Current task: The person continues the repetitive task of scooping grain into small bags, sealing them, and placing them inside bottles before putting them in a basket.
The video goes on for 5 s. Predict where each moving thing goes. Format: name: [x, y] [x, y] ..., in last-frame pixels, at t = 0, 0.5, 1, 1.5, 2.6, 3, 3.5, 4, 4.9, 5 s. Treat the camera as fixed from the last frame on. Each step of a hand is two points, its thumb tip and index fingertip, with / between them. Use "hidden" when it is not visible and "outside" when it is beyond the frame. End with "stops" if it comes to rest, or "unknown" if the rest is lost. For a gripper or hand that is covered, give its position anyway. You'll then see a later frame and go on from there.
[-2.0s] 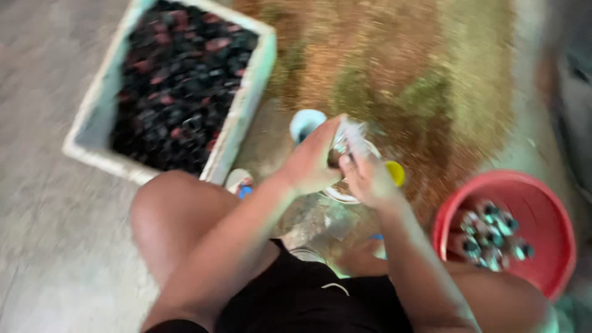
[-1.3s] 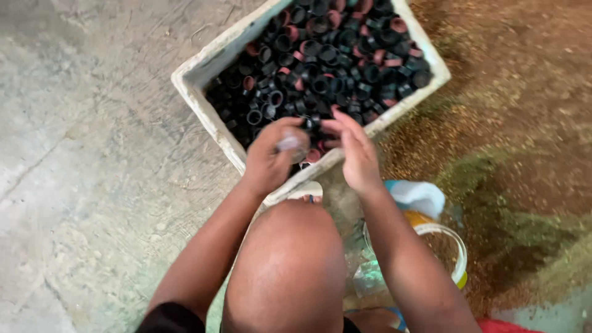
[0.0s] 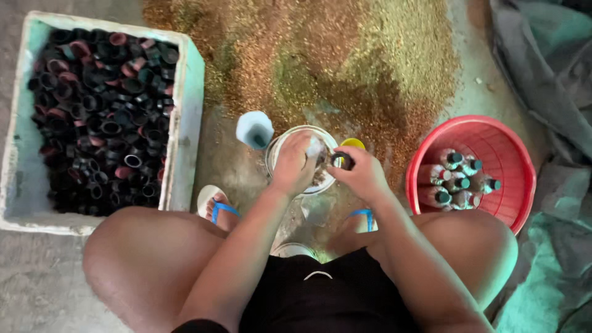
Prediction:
clear plastic bag filled with grain: [315, 155] [324, 163] [325, 170] [322, 171] [319, 176] [321, 174] [324, 174] [320, 177] [312, 175] [314, 173]
black plastic neck ring: [342, 161] [337, 159] [331, 163] [325, 163] [319, 170] [319, 166] [323, 166] [316, 170] [311, 167] [312, 165]
left hand: [317, 150]/[315, 143] [330, 164]/[327, 158] [327, 166]/[328, 159] [325, 167]/[326, 157] [329, 181]/[332, 157] [329, 174]/[330, 150] [332, 175]/[326, 157] [330, 172]/[320, 163] [306, 183]/[318, 154] [314, 170]/[320, 152]
right hand: [328, 170]/[335, 150] [336, 170]/[329, 146] [327, 169]/[328, 153] [320, 170]/[328, 152] [320, 164]/[329, 167] [322, 160]/[331, 166] [322, 172]/[324, 159] [324, 178]/[330, 183] [315, 174]/[316, 178] [315, 174]/[317, 179]

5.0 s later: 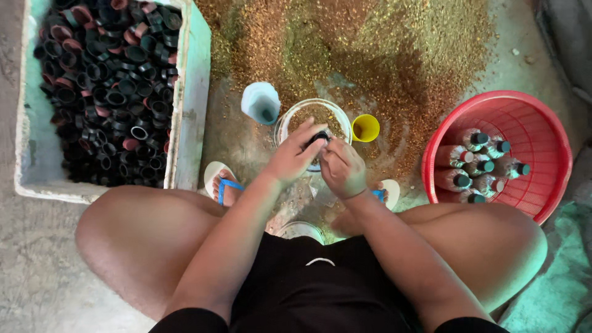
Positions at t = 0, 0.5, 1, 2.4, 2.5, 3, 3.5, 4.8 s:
clear plastic bag filled with grain: [320, 148] [320, 147] [321, 147] [190, 122] [193, 121] [258, 120] [326, 141] [322, 146]
black plastic neck ring: [318, 140] [318, 138] [319, 138] [189, 117] [192, 116] [258, 116] [327, 137] hidden
black plastic cap: hidden hidden hidden hidden hidden [254, 76] [354, 128] [325, 136]
left hand: [321, 144]/[327, 126] [328, 147]/[328, 128] [328, 145]/[328, 129] [194, 120]/[190, 110] [198, 121]/[192, 108] [267, 124]/[260, 104] [339, 147]/[334, 126] [315, 132]/[316, 121]
right hand: [321, 149]/[323, 154] [339, 157]/[346, 128] [315, 159]/[326, 122] [175, 104]/[174, 100] [169, 100]/[174, 98] [258, 67]/[253, 64] [353, 131]/[352, 117] [326, 136]/[335, 128]

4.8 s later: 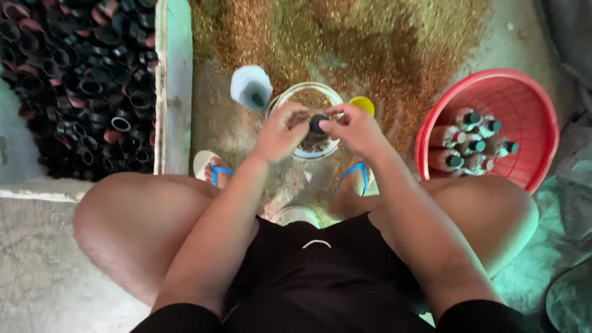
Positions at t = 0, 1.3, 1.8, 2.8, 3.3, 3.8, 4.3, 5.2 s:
clear plastic bag filled with grain: [315, 135] [310, 137] [309, 140] [311, 136] [309, 137] [308, 133] [315, 116] [332, 114]
black plastic cap: [318, 124] [311, 127] [311, 131] [312, 127] [310, 127] [311, 125] [323, 106] [351, 99]
left hand: [308, 121]/[308, 108] [310, 131]/[305, 129] [309, 130]/[302, 132] [311, 127]/[304, 133] [310, 134]/[301, 128] [318, 152]/[309, 108] [320, 137]/[317, 96] [334, 151]/[338, 83]
right hand: [320, 125]/[328, 115] [316, 137]/[319, 127] [315, 137]/[319, 128] [314, 131]/[315, 125] [313, 136]/[316, 125] [317, 133]/[324, 117] [317, 135]/[321, 90] [320, 141]/[343, 97]

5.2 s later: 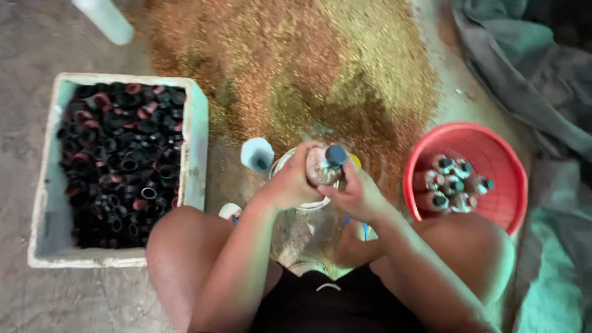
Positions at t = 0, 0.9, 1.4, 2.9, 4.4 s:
clear plastic bag filled with grain: [323, 166] [344, 165] [376, 170] [147, 201] [305, 173]
black plastic neck ring: hidden [346, 158] [377, 168] [147, 201] [309, 168]
left hand: [328, 193]/[324, 144] [328, 187]/[336, 145] [382, 186]/[381, 158] [164, 207]/[138, 191] [312, 188]/[311, 155]
right hand: [316, 188]/[330, 154] [330, 173]/[349, 146] [384, 190]/[390, 162] [181, 165]/[177, 162] [331, 170]/[320, 160]

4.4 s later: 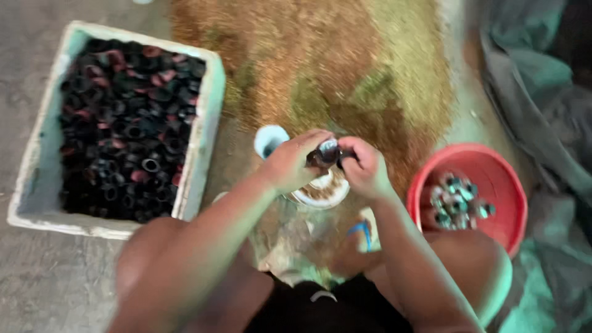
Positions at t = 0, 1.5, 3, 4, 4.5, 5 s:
clear plastic bag filled with grain: [322, 155] [340, 180] stops
black plastic neck ring: [327, 151] [343, 176] [341, 179] stops
black plastic cap: [346, 155] [356, 179] hidden hidden hidden hidden
left hand: [327, 174]/[331, 136] [343, 192]/[342, 166] [342, 190]/[347, 171] stops
right hand: [350, 157]/[340, 144] [337, 184]/[344, 167] [348, 178]/[354, 179] [339, 162]/[346, 168] [358, 155]/[356, 158] [345, 181]/[346, 177]

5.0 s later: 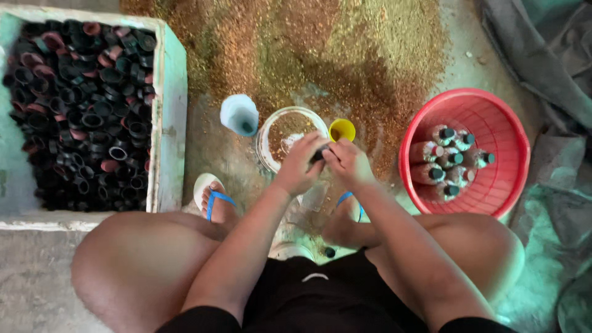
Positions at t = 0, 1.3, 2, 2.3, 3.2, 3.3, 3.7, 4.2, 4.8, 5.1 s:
clear plastic bag filled with grain: [319, 155] [320, 155] [317, 155] [318, 158] [316, 159] [314, 156] [312, 156] [325, 154] [403, 145] [515, 150]
black plastic cap: hidden [323, 149] [320, 150] [318, 152] [318, 157] [316, 157] [315, 152] [324, 150] [407, 145] [525, 157]
left hand: [326, 161]/[329, 139] [321, 158]/[327, 142] [327, 162]/[327, 139] [318, 157]/[308, 132] [315, 155]/[312, 140] [318, 158]/[313, 139] [315, 153]/[314, 140] [314, 131]/[328, 126] [400, 95]/[409, 80] [510, 85]/[537, 103]
right hand: [325, 152]/[327, 148] [318, 158]/[322, 140] [321, 149]/[328, 148] [323, 151]/[321, 136] [324, 157]/[322, 139] [322, 157]/[319, 136] [324, 154]/[320, 137] [323, 170]/[338, 129] [373, 174]/[411, 119] [487, 171]/[535, 126]

